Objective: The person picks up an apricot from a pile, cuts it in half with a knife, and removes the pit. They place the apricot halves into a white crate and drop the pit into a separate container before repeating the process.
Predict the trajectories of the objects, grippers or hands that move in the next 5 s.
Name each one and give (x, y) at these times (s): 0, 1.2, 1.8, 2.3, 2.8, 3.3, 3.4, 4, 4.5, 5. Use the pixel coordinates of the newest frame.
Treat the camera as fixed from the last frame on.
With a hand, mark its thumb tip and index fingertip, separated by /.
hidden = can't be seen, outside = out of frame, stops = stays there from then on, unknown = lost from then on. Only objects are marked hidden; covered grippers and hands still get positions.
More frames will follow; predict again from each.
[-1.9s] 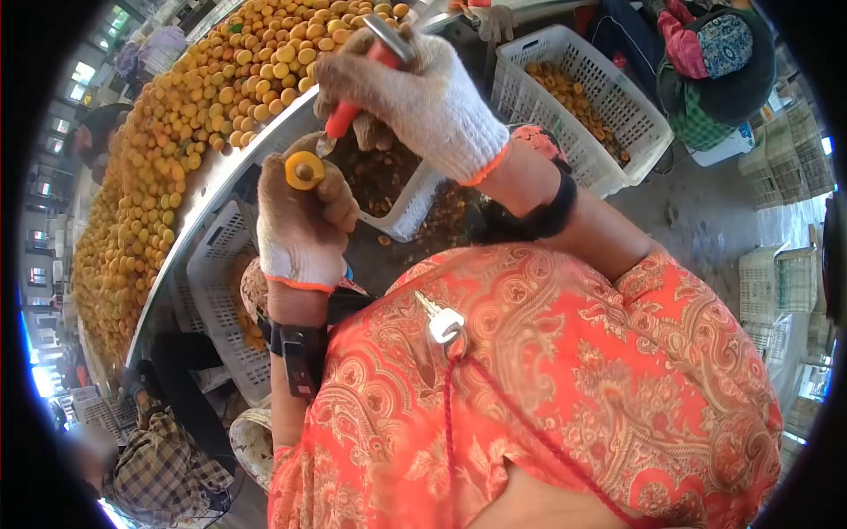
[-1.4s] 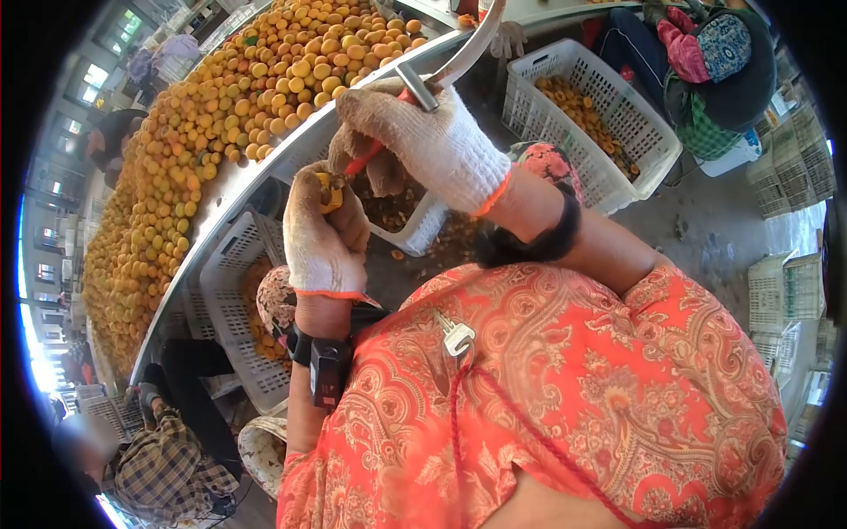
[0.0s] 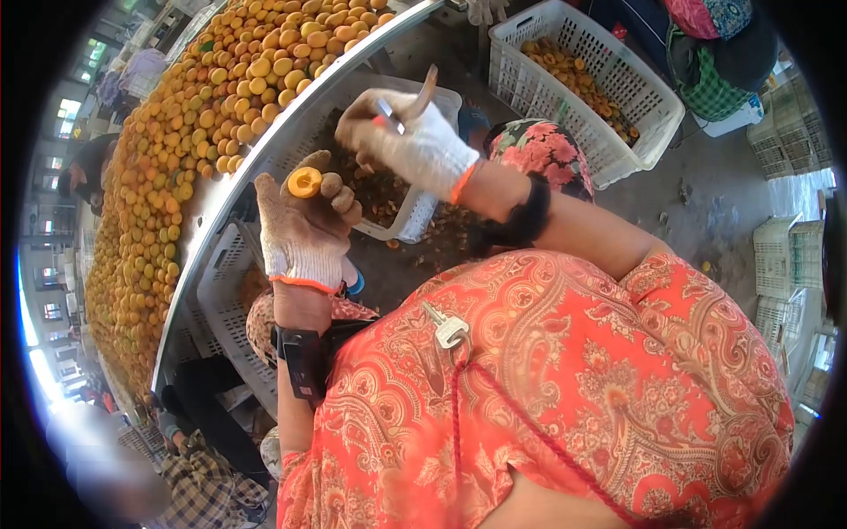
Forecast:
red-handled curved pitting knife: (394, 116) (489, 82) (491, 84) (484, 86) (469, 91) (439, 86) (438, 84) (360, 111) (280, 213) (284, 210)
apricot half: (304, 183) hidden (346, 133) (188, 310) hidden hidden hidden hidden hidden hidden
orange apricot: hidden hidden hidden hidden hidden (244, 133) (237, 134) (234, 149) (217, 204) (221, 203)
left hand: (265, 168)/(326, 151) (356, 184)/(359, 184) (354, 140)/(351, 137) (198, 304)/(194, 306) (201, 185)/(194, 179) (247, 137)/(242, 130) (239, 140)/(236, 129) (233, 172)/(223, 119) (237, 225)/(205, 173) (243, 214)/(203, 172)
right hand: (338, 133)/(341, 128) (456, 87)/(456, 97) (460, 91)/(459, 99) (458, 97)/(456, 103) (443, 105)/(444, 109) (426, 103)/(425, 108) (424, 100)/(423, 107) (366, 138)/(371, 144) (292, 253)/(317, 234) (297, 248)/(328, 241)

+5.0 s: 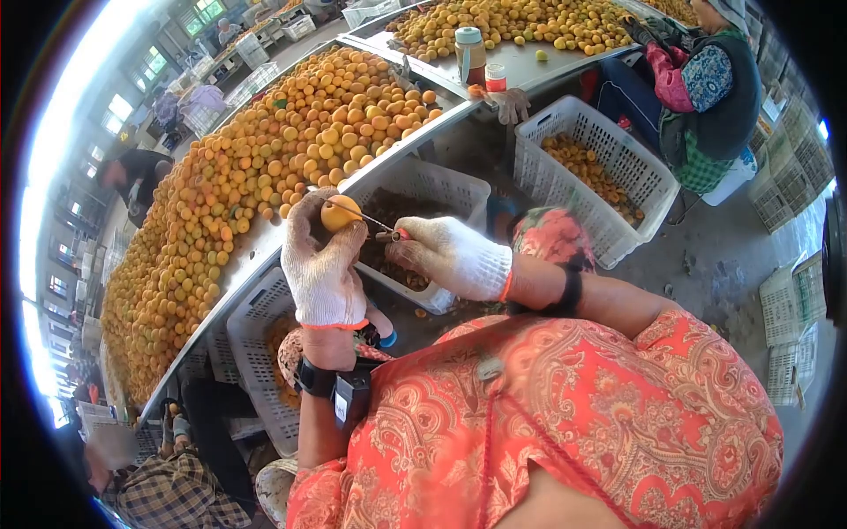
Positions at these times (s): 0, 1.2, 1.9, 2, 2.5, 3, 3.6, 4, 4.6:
red-handled curved pitting knife: (384, 229) (398, 230) (396, 233) (403, 236) (421, 192) (430, 174) (409, 207) (403, 199) (433, 178)
orange apricot: (340, 213) (374, 212) (371, 213) (358, 216) hidden hidden hidden hidden (404, 229)
left hand: (356, 224)/(330, 190) (369, 216)/(382, 205) (344, 210)/(382, 209) (338, 208)/(373, 210) (437, 233)/(423, 205) (421, 211)/(429, 186) (399, 200)/(430, 205) (388, 209)/(412, 207) (384, 218)/(412, 228)
right hand: (391, 252)/(406, 258) (401, 249)/(411, 244) (398, 256)/(403, 238) (410, 260)/(416, 249) (415, 215)/(424, 217) (431, 194)/(432, 201) (416, 225)/(432, 212) (401, 224)/(421, 216) (421, 184)/(422, 188)

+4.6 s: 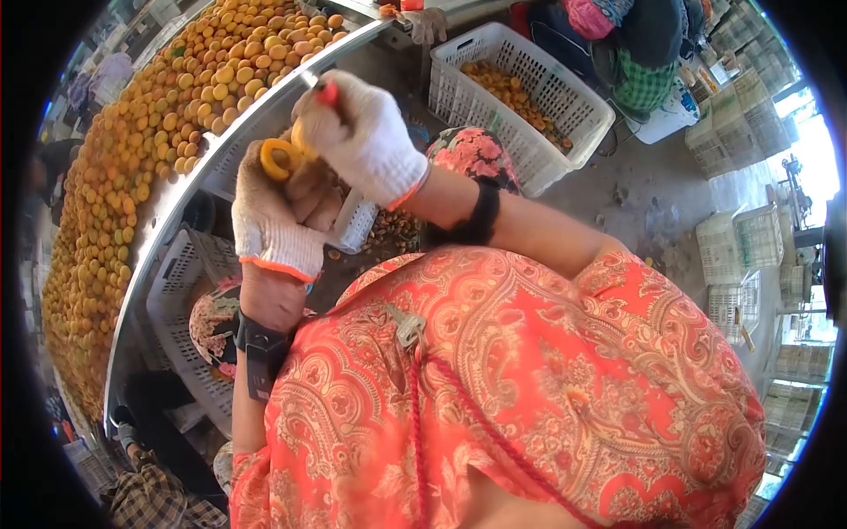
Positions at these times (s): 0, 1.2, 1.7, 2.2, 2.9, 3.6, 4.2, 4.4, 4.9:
red-handled curved pitting knife: (318, 87) (344, 85) (363, 80) (350, 104) (297, 208) (306, 186) (328, 158) (337, 157) (337, 155)
orange apricot: (283, 155) (279, 192) (286, 209) (275, 193) (270, 209) (160, 356) hidden hidden hidden
left hand: (261, 145)/(293, 152) (254, 159)/(285, 166) (255, 160)/(285, 148) (246, 156)/(289, 169) (231, 176)/(267, 169) (143, 334)/(153, 334) (162, 129)/(166, 127) (206, 115)/(203, 108) (228, 81)/(216, 71)
right hand: (302, 96)/(304, 102) (266, 115)/(292, 126) (274, 105)/(283, 145) (322, 76)/(317, 106) (281, 205)/(260, 182) (315, 191)/(323, 177) (319, 177)/(341, 177) (334, 173)/(352, 166) (333, 164)/(348, 163)

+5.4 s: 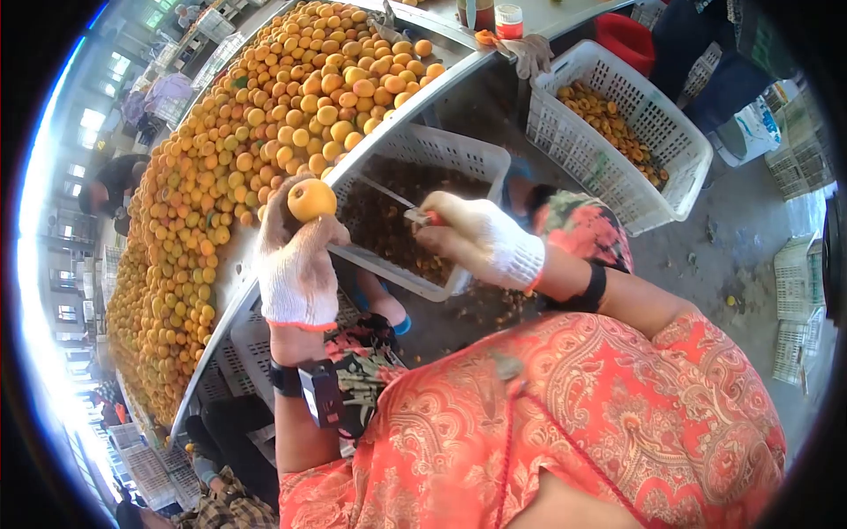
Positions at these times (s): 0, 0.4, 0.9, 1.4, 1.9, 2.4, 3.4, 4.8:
red-handled curved pitting knife: (416, 212) (384, 307) (396, 345) (395, 317) (389, 336) (396, 317) (398, 298) (312, 328)
orange apricot: (311, 201) (313, 302) (326, 356) (335, 346) (334, 359) (350, 321) (362, 281) hidden
left hand: (329, 216)/(308, 177) (342, 332)/(302, 262) (359, 388)/(297, 301) (337, 386)/(325, 292) (289, 411)/(324, 301) (314, 363)/(363, 281) (309, 297)/(369, 258) (309, 315)/(350, 278)
right hand: (424, 237)/(427, 223) (402, 337)/(409, 314) (405, 377)/(428, 356) (408, 354)/(427, 335) (396, 370)/(394, 318) (413, 347)/(414, 311) (409, 331)/(411, 287) (320, 353)/(333, 334)

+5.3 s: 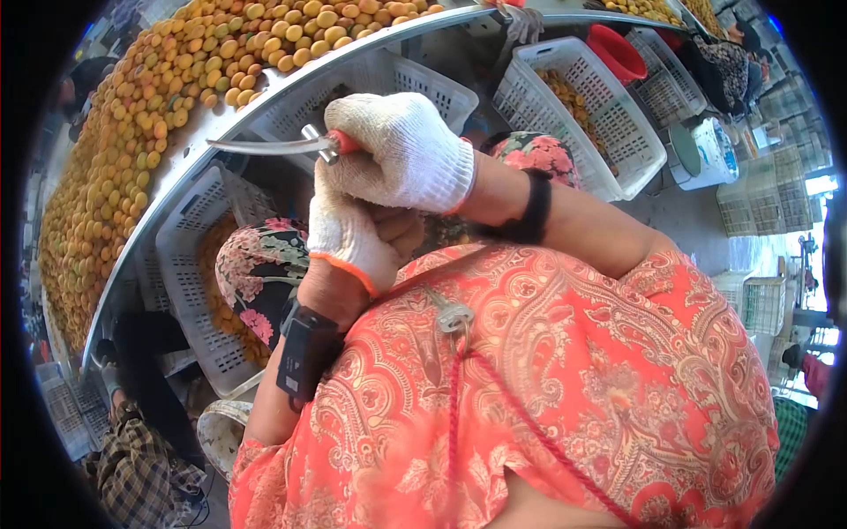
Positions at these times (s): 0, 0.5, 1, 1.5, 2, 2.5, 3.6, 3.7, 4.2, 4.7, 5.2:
red-handled curved pitting knife: (320, 144) (360, 80) (498, 26) (523, 55) (537, 17) (504, 29) (392, 102) (382, 104) (406, 76) (328, 138) (294, 181)
orange apricot: hidden (358, 150) (378, 156) (380, 168) (409, 172) (415, 181) (354, 138) (368, 143) (317, 155) (300, 196) (297, 255)
left hand: (334, 139)/(376, 167) (327, 119)/(378, 122) (350, 120)/(398, 115) (349, 122)/(394, 122) (428, 148)/(431, 130) (441, 161)/(437, 145) (325, 92)/(361, 110) (348, 90)/(374, 110) (278, 112)/(329, 117) (255, 152)/(304, 149) (260, 193)/(285, 186)
right hand: (332, 168)/(341, 148) (353, 116)/(363, 111) (439, 37)/(429, 59) (432, 25)/(432, 82) outside/(455, 54) (453, 4)/(474, 61) (378, 121)/(389, 122) (378, 124)/(389, 124) (384, 97)/(386, 93) (329, 163)/(339, 148) (298, 214)/(312, 198)

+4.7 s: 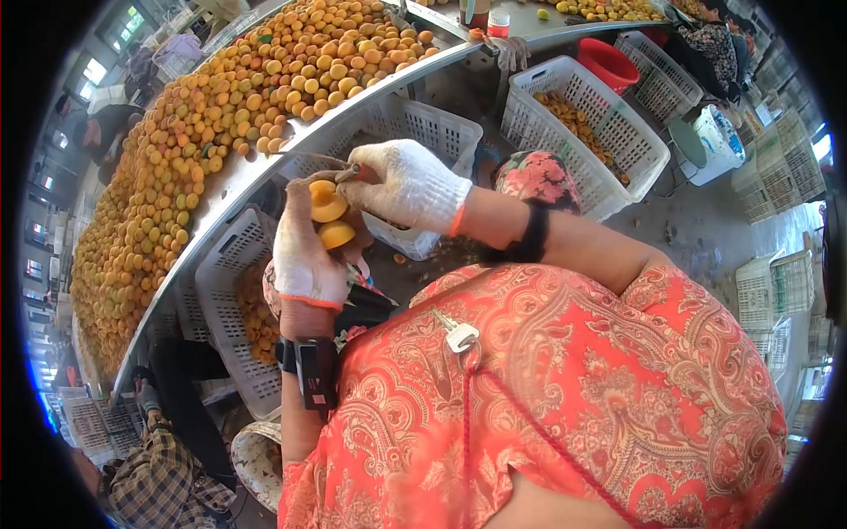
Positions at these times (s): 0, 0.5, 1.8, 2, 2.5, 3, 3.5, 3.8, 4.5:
red-handled curved pitting knife: (348, 169) (324, 203) (337, 192) (341, 188) (347, 191) (356, 172) (390, 151) (392, 151) (401, 141)
orange apricot: (330, 214) (329, 260) (337, 250) (337, 251) (336, 245) (307, 252) (232, 353) hidden hidden
left hand: (293, 181)/(330, 179) (298, 211)/(317, 207) (306, 210)/(334, 207) (309, 209)/(337, 204) (315, 209)/(338, 204) (288, 221)/(311, 216) (218, 335)/(223, 334) (184, 339)/(186, 334) (256, 114)/(258, 116)
right hand: (351, 189)/(358, 177) (328, 227)/(339, 216) (336, 217)/(340, 210) (338, 219)/(339, 206) (353, 217)/(352, 201) (350, 202)/(360, 189) (380, 174)/(384, 171) (382, 170)/(390, 165) (399, 151)/(405, 162)

